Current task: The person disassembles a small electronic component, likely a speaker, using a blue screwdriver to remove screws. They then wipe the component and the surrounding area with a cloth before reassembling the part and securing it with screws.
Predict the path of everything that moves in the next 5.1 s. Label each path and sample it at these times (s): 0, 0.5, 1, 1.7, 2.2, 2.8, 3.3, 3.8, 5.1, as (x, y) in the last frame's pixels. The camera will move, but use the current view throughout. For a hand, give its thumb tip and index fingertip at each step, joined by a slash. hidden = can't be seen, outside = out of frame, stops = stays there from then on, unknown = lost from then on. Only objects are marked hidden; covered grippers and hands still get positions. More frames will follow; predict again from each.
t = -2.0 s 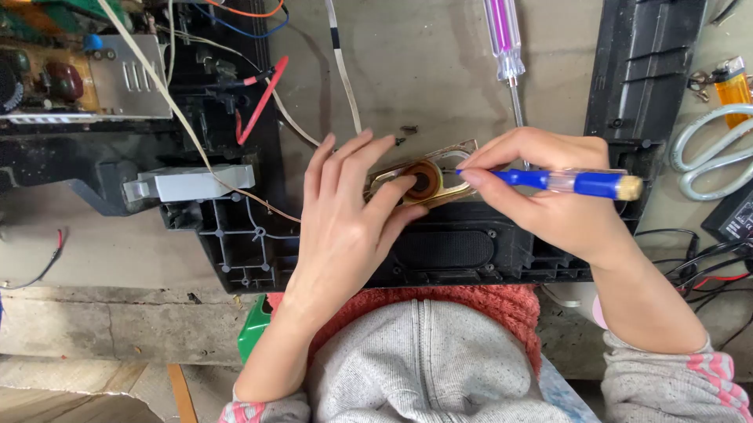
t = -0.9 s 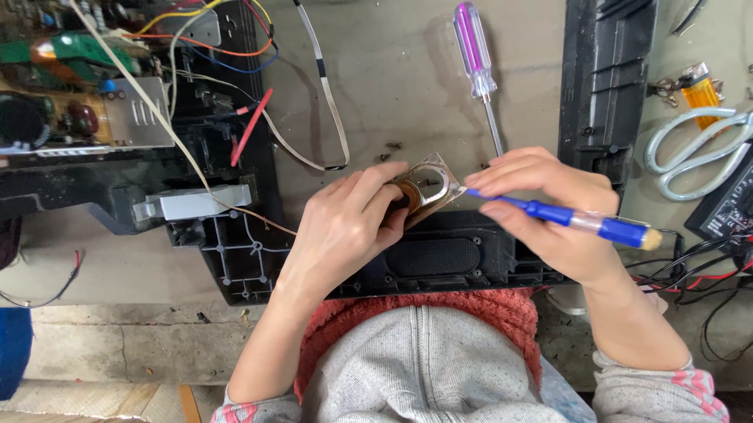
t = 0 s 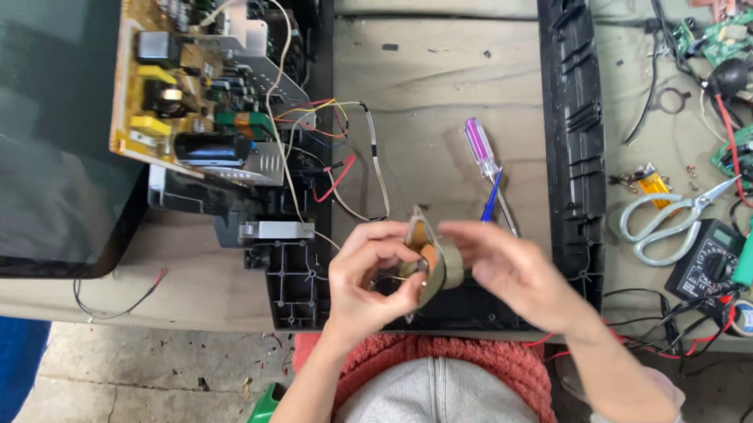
small metal-framed speaker: (428, 261) (441, 296) (440, 308) (444, 319) (436, 318) (433, 322) (434, 324) (436, 322) (425, 224)
blue screwdriver: (492, 197) (492, 197) (492, 197) (492, 197) (492, 197) (492, 197) (492, 197) (492, 197) (482, 211)
left hand: (428, 276)/(416, 256) (433, 311)/(423, 292) (429, 314)/(416, 300) (422, 325)/(413, 313) (413, 318)/(405, 306) (404, 324)/(398, 320) (404, 328)/(393, 320) (406, 327)/(396, 321) (416, 253)/(409, 193)
right hand: (472, 264)/(443, 226) (477, 289)/(441, 250) (475, 299)/(442, 259) (476, 318)/(441, 275) (468, 320)/(441, 272) (467, 325)/(443, 276) (468, 325)/(447, 276) (466, 323)/(443, 276) (504, 211)/(490, 203)

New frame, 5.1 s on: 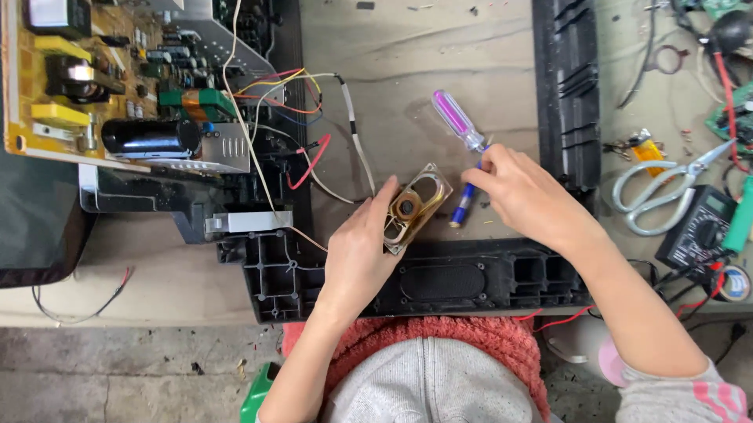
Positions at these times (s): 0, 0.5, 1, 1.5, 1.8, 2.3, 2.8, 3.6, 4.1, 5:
blue screwdriver: (469, 188) (454, 280) (457, 264) (453, 282) (461, 270) (451, 273) (450, 272) (442, 286) (459, 272) (447, 283)
left hand: (400, 239)/(390, 176) (409, 242)/(405, 182) (401, 244)/(405, 184) (397, 245)/(402, 183) (398, 248)/(401, 183) (394, 251)/(400, 184) (391, 244)/(405, 190) (376, 244)/(411, 194) (378, 240)/(414, 197) (389, 243)/(408, 194)
right hand: (492, 188)/(477, 181) (430, 269)/(443, 274) (441, 254)/(453, 267) (428, 271)/(440, 276) (442, 259)/(447, 258) (434, 263)/(453, 267) (432, 260)/(447, 267) (426, 274)/(446, 281) (444, 256)/(456, 270) (432, 273)/(445, 282)

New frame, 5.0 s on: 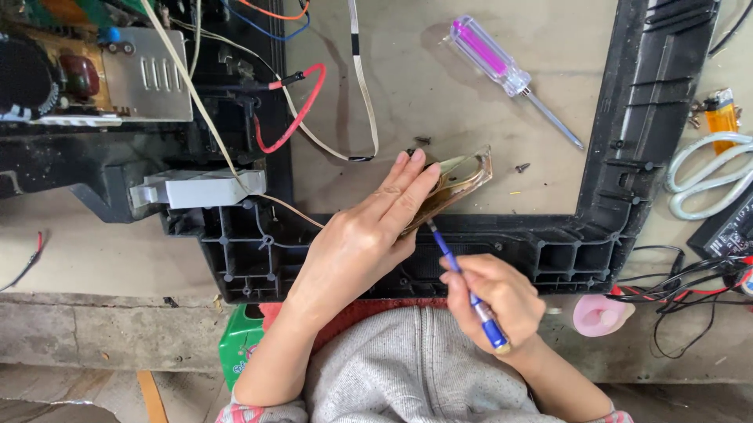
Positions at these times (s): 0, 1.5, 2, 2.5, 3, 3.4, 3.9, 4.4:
small metal-framed speaker: (444, 188) (446, 203) (444, 213) (442, 210) (447, 209) (448, 207) (462, 214) (564, 395)
blue screwdriver: (466, 284) (490, 279) (480, 289) (481, 292) (485, 293) (471, 306) (513, 317) outside
left hand: (397, 226)/(434, 169) (416, 252)/(440, 168) (414, 253)/(449, 186) (411, 246)/(443, 201) (416, 247)/(445, 202) (419, 249)/(440, 194) (431, 252)/(454, 191) outside/(506, 394)
right hand: (453, 278)/(467, 289) (478, 266)/(487, 271) (469, 275)/(477, 288) (472, 281)/(482, 297) (475, 279)/(483, 297) (455, 297)/(473, 306) (485, 311)/(499, 303) outside

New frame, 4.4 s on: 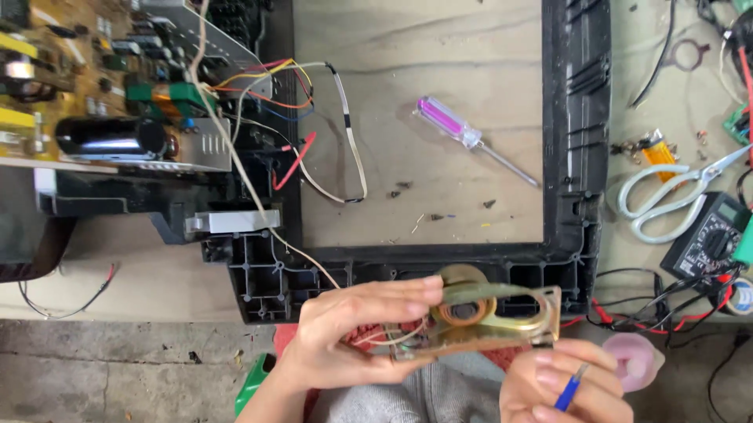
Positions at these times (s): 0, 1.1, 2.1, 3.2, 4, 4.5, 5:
small metal-framed speaker: (462, 315) (447, 238) (386, 221) (390, 226) stops
blue screwdriver: (565, 399) (503, 278) (434, 313) (444, 306) (449, 313) (439, 318) (433, 319)
left hand: (433, 362)/(418, 311) (380, 274)/(369, 239) (373, 223)/(380, 204) (398, 259)/(371, 181) (395, 263)/(380, 186) (390, 264)/(380, 202) (390, 265)/(379, 200)
right hand: (544, 421)/(538, 398) (464, 249)/(469, 256) (414, 293)/(417, 288) (431, 290)/(436, 289) (434, 302)/(439, 297) (424, 311)/(432, 305) (418, 308)/(420, 303)

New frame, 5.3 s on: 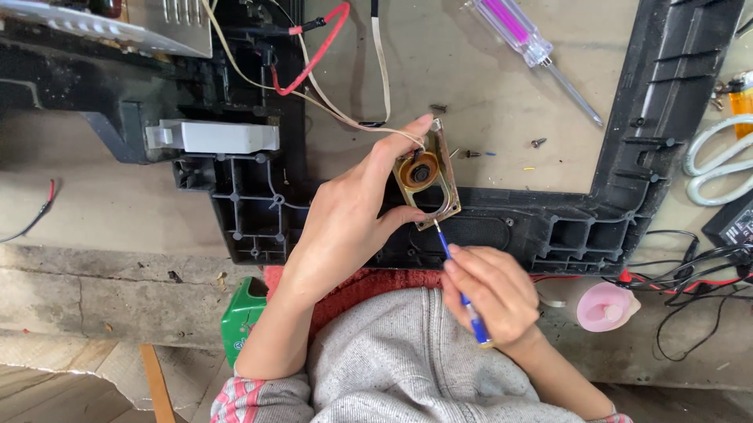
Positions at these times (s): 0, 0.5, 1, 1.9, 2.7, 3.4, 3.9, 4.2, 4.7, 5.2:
small metal-framed speaker: (424, 174) (423, 174) (423, 175) (440, 186) (454, 274) (550, 240) (595, 311) (727, 265) (536, 261) (454, 257)
blue screwdriver: (462, 288) (457, 287) (458, 285) (572, 294) (584, 371) (662, 271) outside outside (624, 370) (656, 356)
left hand: (418, 219)/(421, 138) (417, 218)/(421, 130) (418, 219)/(422, 133) (427, 202)/(424, 110) (432, 323)/(353, 200) (396, 271)/(407, 237) (470, 305)/(462, 211) (463, 321)/(463, 322) (477, 323)/(495, 172) (436, 223)/(461, 185)
right hand: (444, 273)/(448, 264) (445, 270)/(443, 267) (442, 277)/(444, 266) (570, 294)/(562, 273) (571, 373)/(505, 291) (597, 261)/(669, 192) (710, 390)/(705, 333) outside (620, 348)/(565, 301) (621, 337)/(610, 267)

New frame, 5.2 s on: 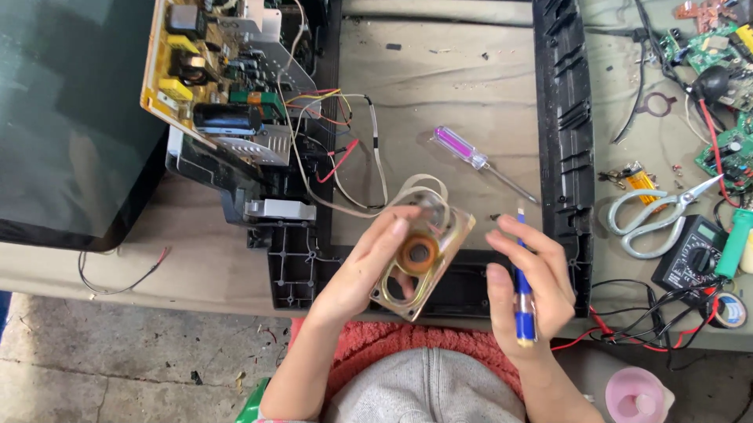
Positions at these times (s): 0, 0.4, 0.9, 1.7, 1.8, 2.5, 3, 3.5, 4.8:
small metal-framed speaker: (420, 255) (411, 263) (425, 224) (419, 225) (418, 221) (422, 219) (425, 220) (428, 220) (425, 214)
blue screwdriver: (524, 280) (489, 255) (496, 230) (459, 276) (456, 278) (443, 290) (450, 286) (474, 267) (443, 284)
left hand: (403, 226)/(422, 217) (419, 234)/(438, 242) (405, 223)/(420, 196) (422, 272)/(426, 206) (420, 256)/(424, 205) (411, 240)/(422, 209) stops
right hand: (498, 266)/(494, 238) (465, 234)/(468, 234) (475, 206)/(470, 223) (445, 270)/(455, 250) (441, 270)/(446, 259) (426, 282)/(430, 277) (436, 272)/(439, 268) (462, 251)/(468, 259) (428, 273)/(432, 272)

